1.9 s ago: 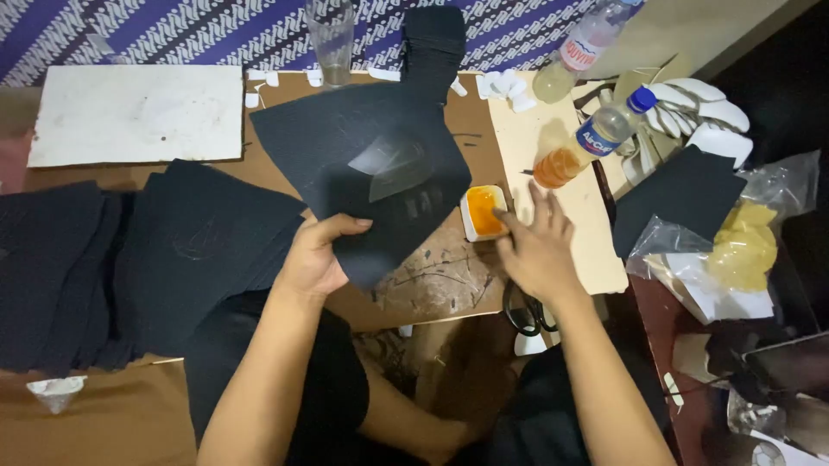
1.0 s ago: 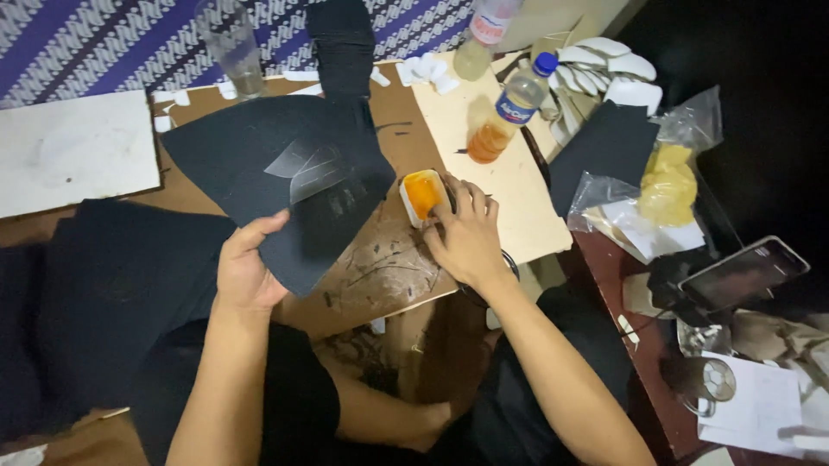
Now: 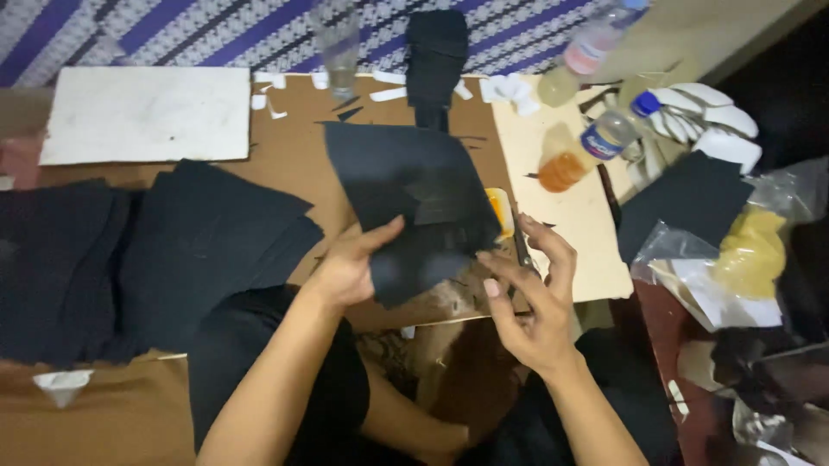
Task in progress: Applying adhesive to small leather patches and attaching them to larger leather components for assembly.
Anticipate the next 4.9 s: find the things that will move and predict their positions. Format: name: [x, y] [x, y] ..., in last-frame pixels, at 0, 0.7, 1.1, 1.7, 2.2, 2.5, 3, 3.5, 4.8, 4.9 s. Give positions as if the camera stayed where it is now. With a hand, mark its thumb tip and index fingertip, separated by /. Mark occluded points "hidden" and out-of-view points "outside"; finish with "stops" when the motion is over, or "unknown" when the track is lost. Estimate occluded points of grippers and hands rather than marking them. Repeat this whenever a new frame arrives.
black rounded shoe upper panel with leather patch: [414, 205] [431, 214] [432, 216] [427, 213] [425, 209] [427, 202] [442, 215] [417, 191] [393, 171] [393, 171]
left hand: [393, 225]/[408, 212] [407, 242]/[426, 228] [407, 238]/[426, 225] [403, 233]/[423, 218] [402, 232]/[417, 212] [403, 231]/[415, 205] [301, 189]/[385, 178] [361, 189]/[387, 174] [345, 181]/[375, 165] [358, 188]/[381, 172]
right hand: [490, 277]/[479, 257] [469, 266]/[450, 246] [466, 270]/[446, 249] [462, 281]/[443, 263] [477, 294]/[459, 277] [575, 289]/[634, 236] [518, 268]/[615, 193] [563, 194]/[615, 144] [500, 254]/[525, 232] [499, 252]/[522, 247]

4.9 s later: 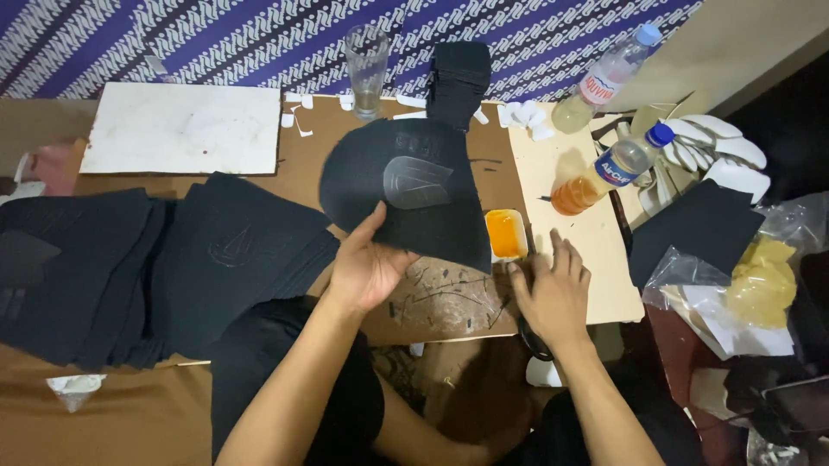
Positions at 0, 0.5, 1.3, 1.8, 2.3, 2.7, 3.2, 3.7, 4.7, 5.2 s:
black rounded shoe upper panel with leather patch: [412, 190] [426, 213] [459, 219] [458, 220] [460, 218] [448, 211] [453, 213] [452, 213] [462, 199] [459, 205]
left hand: [380, 206]/[401, 191] [425, 233]/[418, 208] [443, 257]/[441, 227] [440, 259]/[442, 230] [437, 251]/[442, 223] [438, 246]/[442, 220] [441, 253]/[440, 219] [433, 255]/[433, 223] [442, 232]/[445, 223] [435, 232]/[445, 210]
right hand: [510, 269]/[531, 265] [503, 285]/[499, 262] [479, 273]/[459, 257] [480, 275]/[459, 263] [481, 278]/[457, 270] [502, 271]/[491, 257] [479, 270]/[461, 251] [476, 272]/[459, 255] [716, 306]/[812, 303] [748, 352]/outside

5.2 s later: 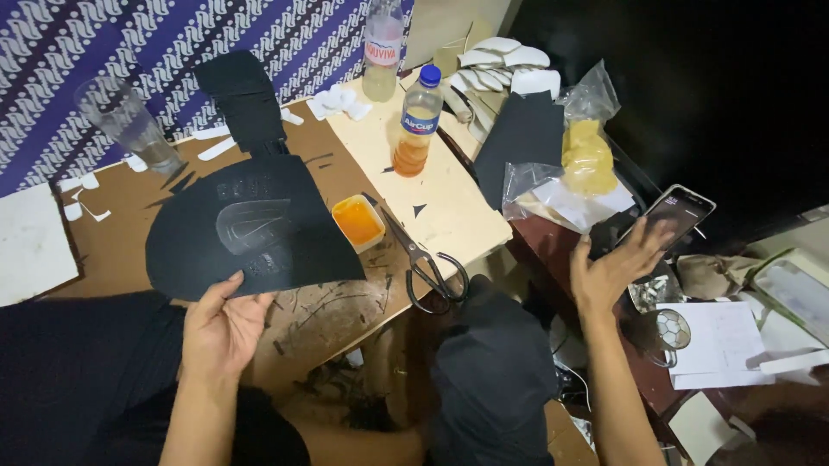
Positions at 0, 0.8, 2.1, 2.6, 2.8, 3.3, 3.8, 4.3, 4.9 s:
black rounded shoe upper panel with leather patch: [253, 230] [253, 232] [258, 246] [263, 249] [261, 250] [257, 248] [268, 246] stops
left hand: [240, 269]/[239, 242] [239, 269]/[238, 238] [243, 298]/[261, 290] [254, 299]/[274, 290] [253, 301]/[269, 279] [249, 297]/[269, 284] [254, 299]/[268, 296] [256, 299]/[274, 290] [253, 296]/[266, 302]
right hand: [585, 236]/[643, 216] [592, 245]/[646, 226] [299, 319]/[278, 280] [289, 323]/[270, 281] [289, 324]/[270, 281] [293, 332]/[272, 294] [313, 312]/[303, 275] [290, 322]/[274, 283] [321, 328]/[321, 309]

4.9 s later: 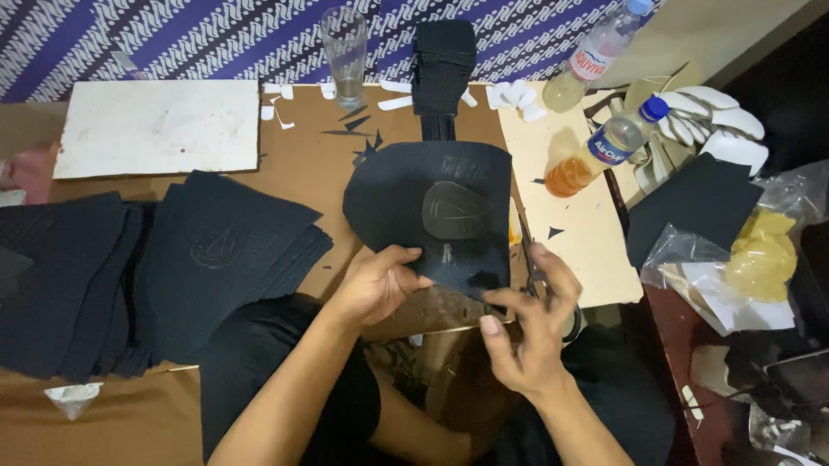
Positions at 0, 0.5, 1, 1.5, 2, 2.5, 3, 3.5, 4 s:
black rounded shoe upper panel with leather patch: [437, 212] [438, 212] [431, 209] [437, 212] [433, 204] [424, 194] [434, 202] [428, 200] [391, 184]
left hand: [405, 254]/[416, 264] [407, 255]/[430, 258] [407, 253]/[426, 245] [409, 254]/[425, 252] [400, 248]/[420, 252] [399, 241]/[421, 213] [405, 252]/[423, 258] [403, 244]/[433, 236] [372, 202]/[386, 208]
right hand: [486, 317]/[486, 298] [454, 300]/[462, 249] [454, 299]/[462, 257] [457, 295]/[464, 256] [481, 324]/[479, 290] [495, 295]/[488, 252] [457, 298]/[453, 246] [456, 312]/[447, 261] [521, 245]/[525, 219]

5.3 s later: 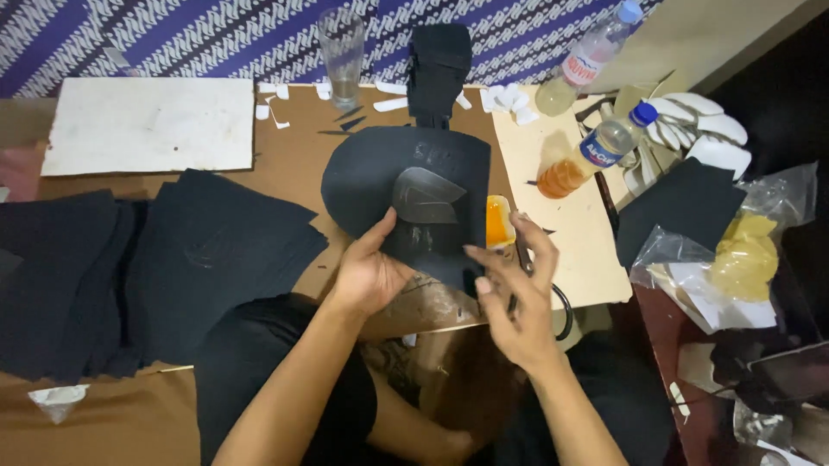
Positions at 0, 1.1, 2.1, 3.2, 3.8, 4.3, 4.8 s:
left hand: [389, 213]/[404, 197] [399, 223]/[419, 204] [397, 222]/[417, 209] [389, 218]/[406, 201] [389, 220]/[402, 198] [385, 217]/[397, 196] [385, 220]/[408, 202]
right hand: [479, 277]/[466, 256] [465, 275]/[443, 253] [466, 271]/[443, 248] [462, 289]/[436, 264] [459, 285]/[447, 243] [443, 287]/[437, 251] [494, 324]/[535, 312]

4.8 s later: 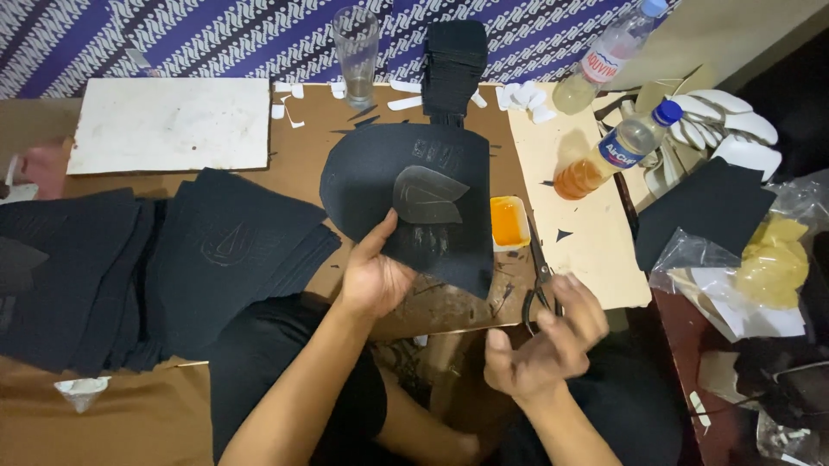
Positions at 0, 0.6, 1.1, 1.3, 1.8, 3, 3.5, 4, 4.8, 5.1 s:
black rounded shoe upper panel with leather patch: [414, 198] [414, 195] [422, 203] [446, 220] [451, 234] [293, 132] stops
left hand: [390, 218]/[413, 200] [379, 216]/[404, 202] [386, 213]/[403, 195] [400, 224]/[420, 212] [398, 205]/[377, 174] [516, 265]/[494, 188] [483, 255]/[488, 192] [492, 255]/[488, 194] [491, 253]/[487, 190] [494, 261]/[480, 184]
right hand: [500, 326]/[542, 315] [452, 304]/[473, 258] [543, 255]/[621, 220] [522, 249]/[604, 204] [513, 265]/[605, 222] [526, 264]/[534, 225] [531, 245]/[521, 220] [518, 258]/[504, 255] [509, 242]/[503, 232] [513, 257]/[513, 248]

